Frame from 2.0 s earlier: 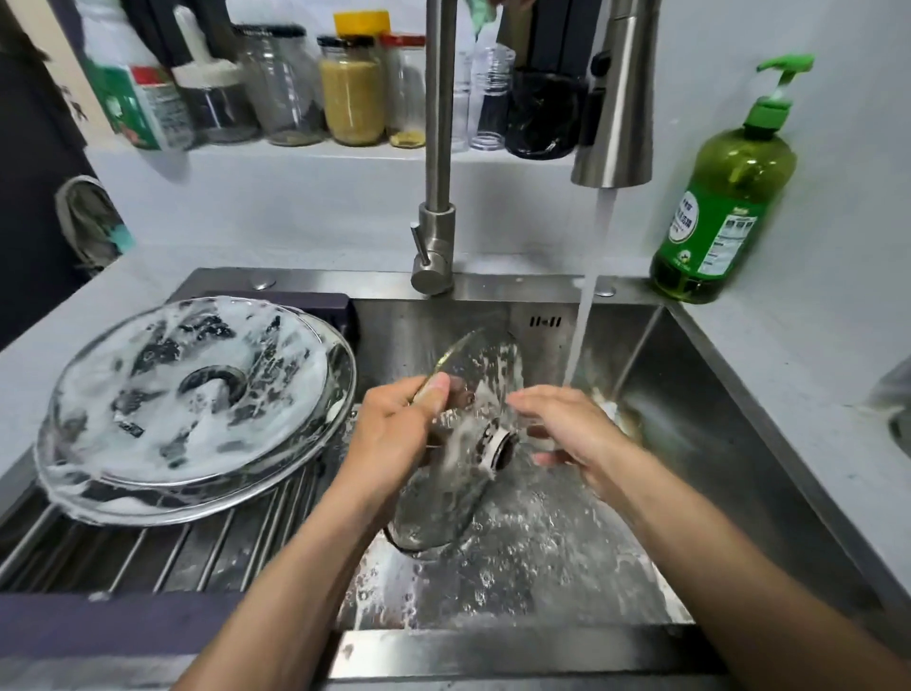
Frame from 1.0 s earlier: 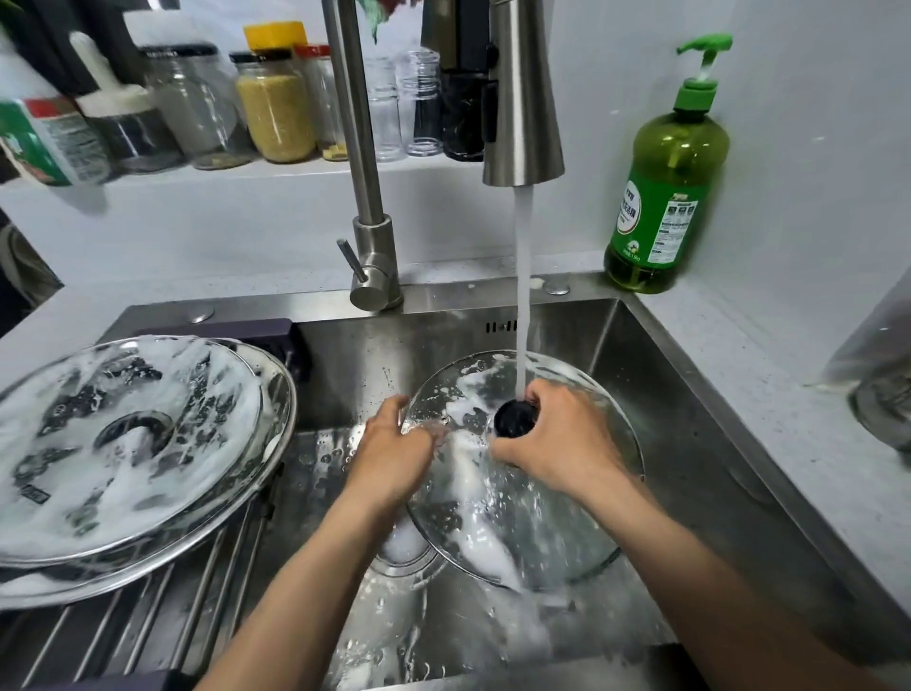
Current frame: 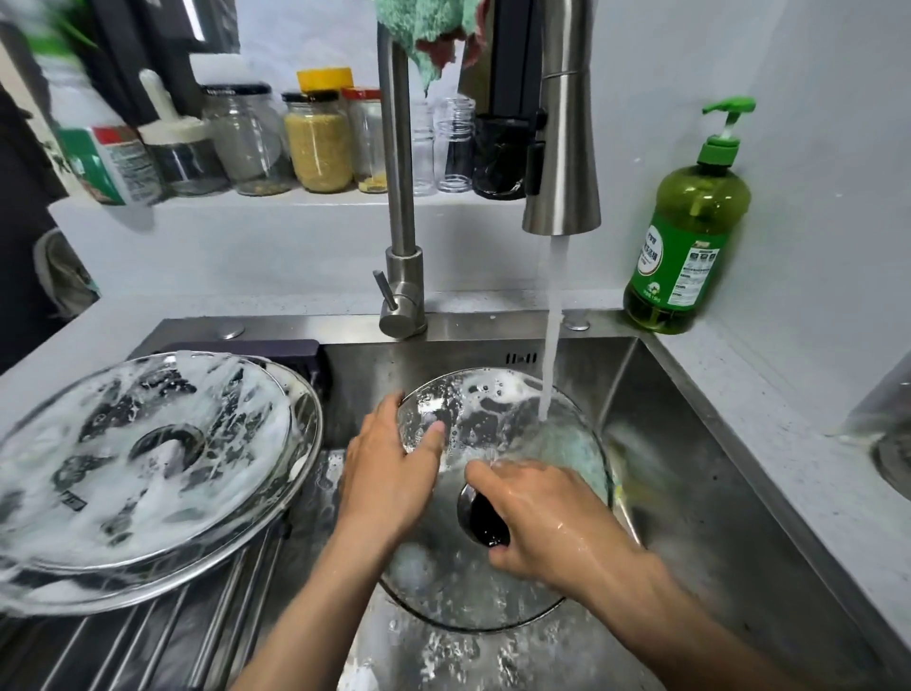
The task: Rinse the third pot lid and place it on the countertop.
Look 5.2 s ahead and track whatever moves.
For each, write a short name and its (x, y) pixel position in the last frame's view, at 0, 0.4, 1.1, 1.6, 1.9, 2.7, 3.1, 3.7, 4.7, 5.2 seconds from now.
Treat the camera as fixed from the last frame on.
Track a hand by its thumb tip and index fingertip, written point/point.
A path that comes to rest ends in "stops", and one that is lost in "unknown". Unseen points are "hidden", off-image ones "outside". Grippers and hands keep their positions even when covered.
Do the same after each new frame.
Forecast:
large glass pot lid with black knob: (491, 496) (539, 465) (536, 463) (572, 446) (604, 447) (518, 442) (537, 461) (589, 401) (533, 442) (514, 440)
left hand: (439, 415)/(399, 376) (466, 438)/(441, 380) (585, 196)/(583, 194) (514, 417)/(529, 367) (532, 396)/(513, 346) (503, 455)/(520, 423) (519, 515)/(585, 494) (495, 408)/(492, 414) (474, 517)/(484, 387) (455, 503)/(458, 391)
right hand: (481, 544)/(476, 486) (511, 501)/(529, 454) (513, 493)/(517, 425) (528, 463)/(555, 424) (551, 440)/(593, 409) (576, 403)/(557, 452) (622, 447)/(592, 436) (677, 399)/(672, 346) (512, 397)/(533, 345) (504, 419)/(503, 374)

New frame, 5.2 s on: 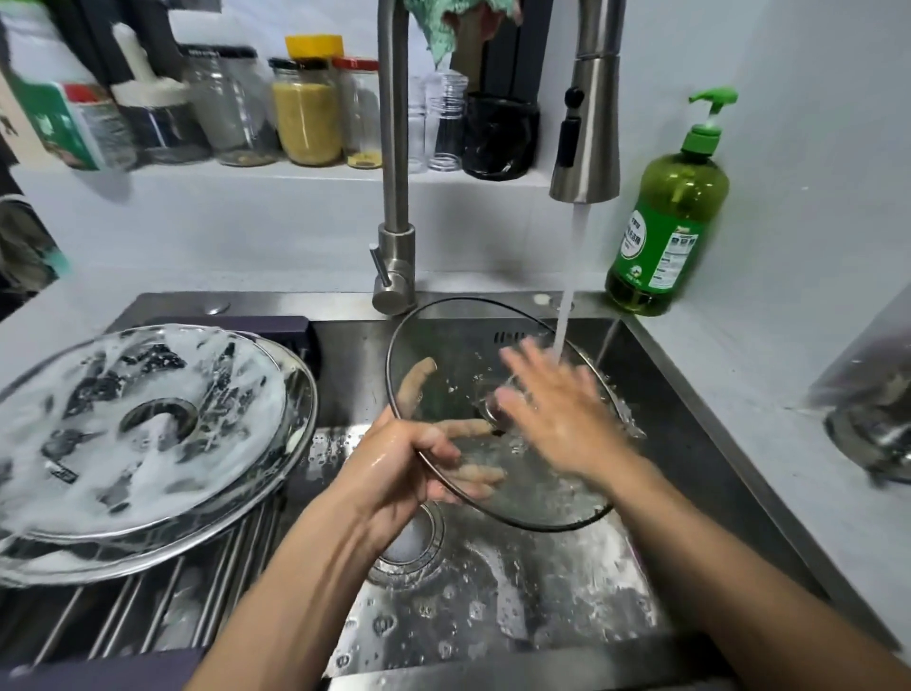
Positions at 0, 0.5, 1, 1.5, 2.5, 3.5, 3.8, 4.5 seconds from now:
large glass pot lid with black knob: (508, 413) (535, 437) (545, 435) (526, 430) (554, 412) (506, 394) (534, 397) (492, 411)
left hand: (453, 472)/(454, 366) (470, 439)/(449, 389) (582, 418)/(553, 368) (572, 385)/(531, 340) (516, 421)/(473, 361) (452, 431)/(429, 373) (471, 443)/(464, 365) (561, 366)/(538, 320)
right hand: (497, 394)/(495, 351) (622, 418)/(603, 410) (637, 416)/(620, 408) (615, 412)/(605, 405) (641, 402)/(624, 391) (583, 418)/(572, 389) (615, 398)/(584, 374) (580, 438)/(562, 381)

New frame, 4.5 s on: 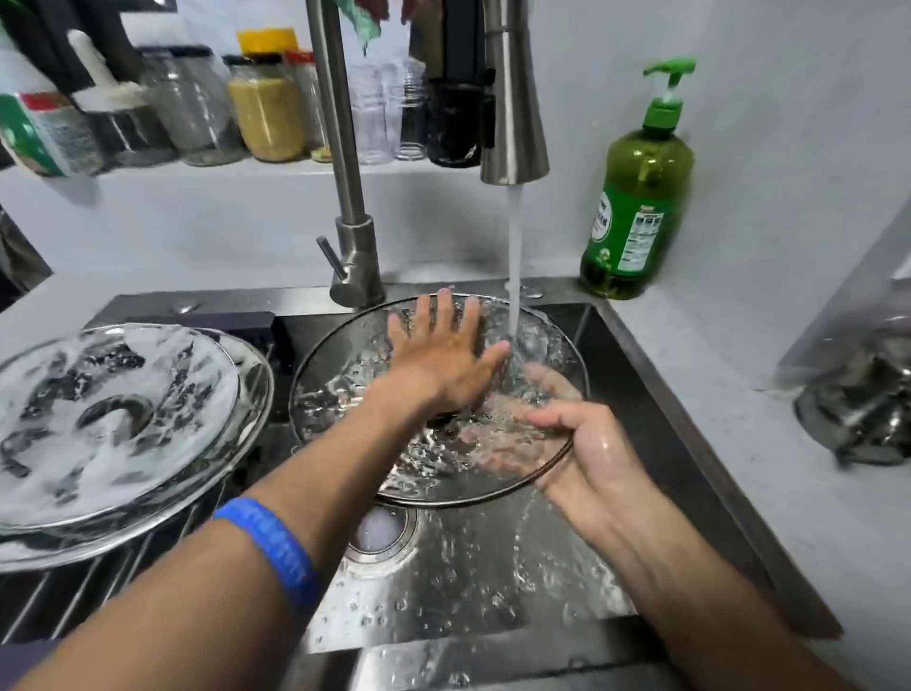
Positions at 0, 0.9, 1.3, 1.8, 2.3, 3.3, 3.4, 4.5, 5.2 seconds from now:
large glass pot lid with black knob: (441, 399) (455, 379) (447, 390) (472, 422) (449, 424) (468, 420) (475, 419) (469, 426) (443, 398)
left hand: (514, 352)/(496, 307) (367, 410)/(390, 361) (375, 433)/(376, 369) (415, 481)/(415, 390) (399, 487)/(402, 384) (387, 464)/(388, 387) (385, 448)/(372, 402) (443, 509)/(493, 458) (389, 370)/(408, 364)
right hand: (526, 423)/(514, 368) (544, 390)/(518, 368) (538, 412)/(517, 408) (414, 398)/(429, 347) (447, 367)/(458, 327) (556, 408)/(542, 400) (562, 403)/(543, 390) (551, 407)/(540, 408) (452, 416)/(478, 357)

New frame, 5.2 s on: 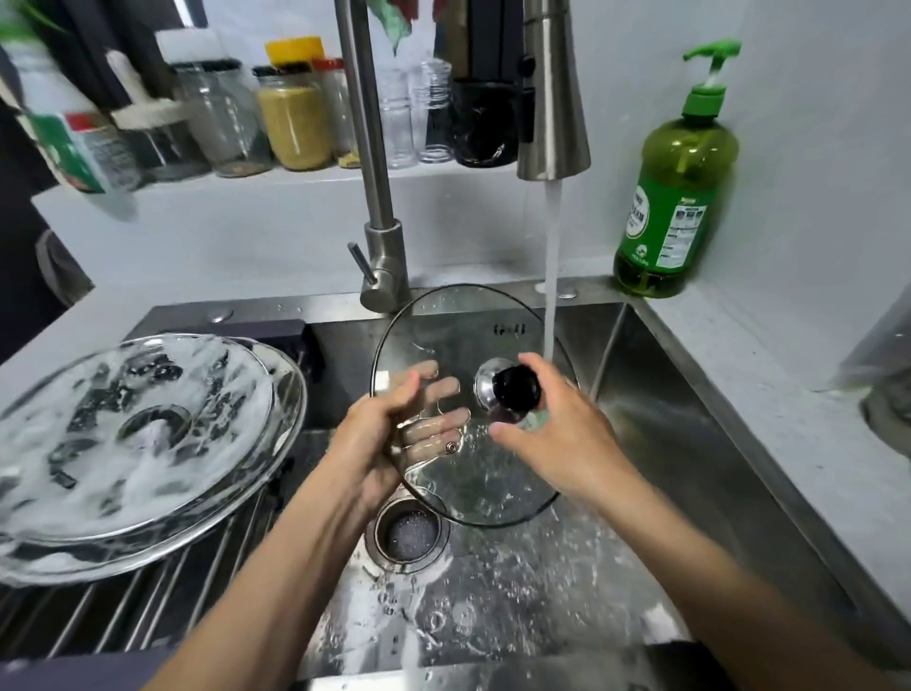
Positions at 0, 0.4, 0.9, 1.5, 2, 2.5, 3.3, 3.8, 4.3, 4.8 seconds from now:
large glass pot lid with black knob: (477, 405) (519, 405) (560, 384) (545, 396) (504, 421) (552, 427) (499, 409) (491, 439) (520, 384) (485, 417)
left hand: (421, 376)/(440, 370) (456, 339)/(455, 370) (587, 221)/(552, 177) (476, 300)/(477, 276) (418, 369)/(408, 350) (522, 354)/(505, 309) (466, 396)/(475, 369) (453, 504)/(501, 475) (421, 404)/(432, 377) (433, 456)/(430, 361)
right hand: (487, 423)/(513, 362) (509, 415)/(549, 383) (527, 396)/(572, 371) (509, 415)/(554, 382) (494, 477)/(501, 414) (530, 455)/(566, 417) (492, 470)/(540, 434) (586, 424)/(573, 399) (610, 393)/(619, 351) (554, 429)/(561, 432)

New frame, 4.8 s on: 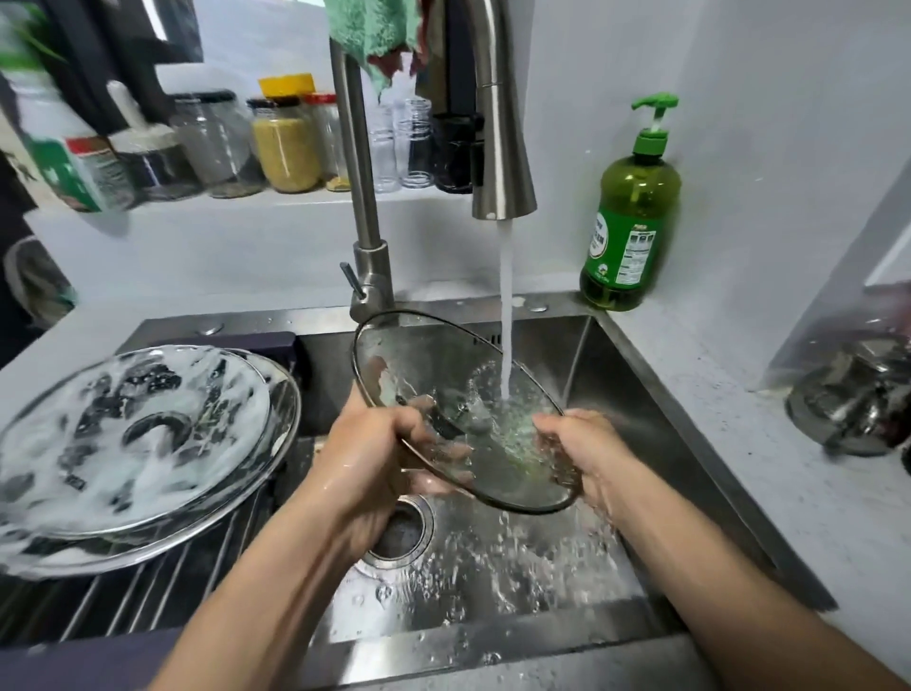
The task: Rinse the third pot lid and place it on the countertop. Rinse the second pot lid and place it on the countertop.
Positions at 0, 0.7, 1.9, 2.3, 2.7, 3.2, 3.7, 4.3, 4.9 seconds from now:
large glass pot lid with black knob: (467, 413) (405, 425) (739, 477) (799, 533) (801, 505) (818, 510) (824, 516) stops
small glass pot lid with black knob: (139, 437) (139, 437) (139, 437) (139, 437) (139, 437) (139, 437) (139, 437) (155, 425) (468, 375)
left hand: (422, 448)/(419, 365) (329, 469)/(311, 348) (625, 515)/(633, 471) (683, 587)/(696, 524) (688, 550)/(687, 495) (722, 521)/(691, 461) (320, 407)/(312, 365) (23, 479)/(32, 475) (393, 409)/(401, 375)
right hand: (527, 427)/(534, 431) (462, 440)/(490, 426) outside outside outside (908, 541)/outside (413, 450)/(426, 387) (270, 436)/(251, 443) (558, 404)/(544, 406)

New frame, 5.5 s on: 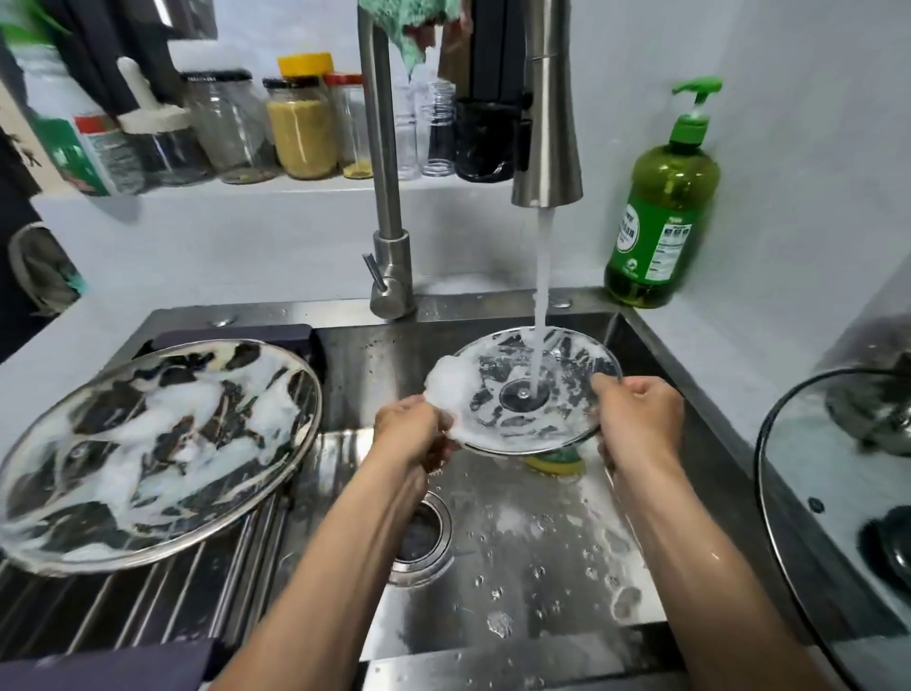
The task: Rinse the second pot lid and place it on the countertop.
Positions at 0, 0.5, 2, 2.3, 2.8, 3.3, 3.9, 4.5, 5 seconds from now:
small glass pot lid with black knob: (524, 390) (523, 393) (512, 374) (508, 388) (507, 381) (515, 366) (529, 399) (502, 402) (528, 409)
left hand: (445, 430)/(449, 408) (438, 422)/(448, 412) (441, 404)/(436, 384) (442, 402)/(438, 381) (430, 405)/(438, 379) (446, 430)/(466, 411) (462, 380)/(475, 383) (445, 383)/(455, 380) (450, 383)/(468, 378)
right hand: (601, 382)/(597, 394) (598, 391)/(597, 395) (607, 350)/(597, 354) (606, 375)/(594, 377) (602, 363)/(583, 369) (532, 376)/(513, 378) (516, 385)/(543, 387) (501, 374)/(518, 364) (517, 388)/(546, 385)

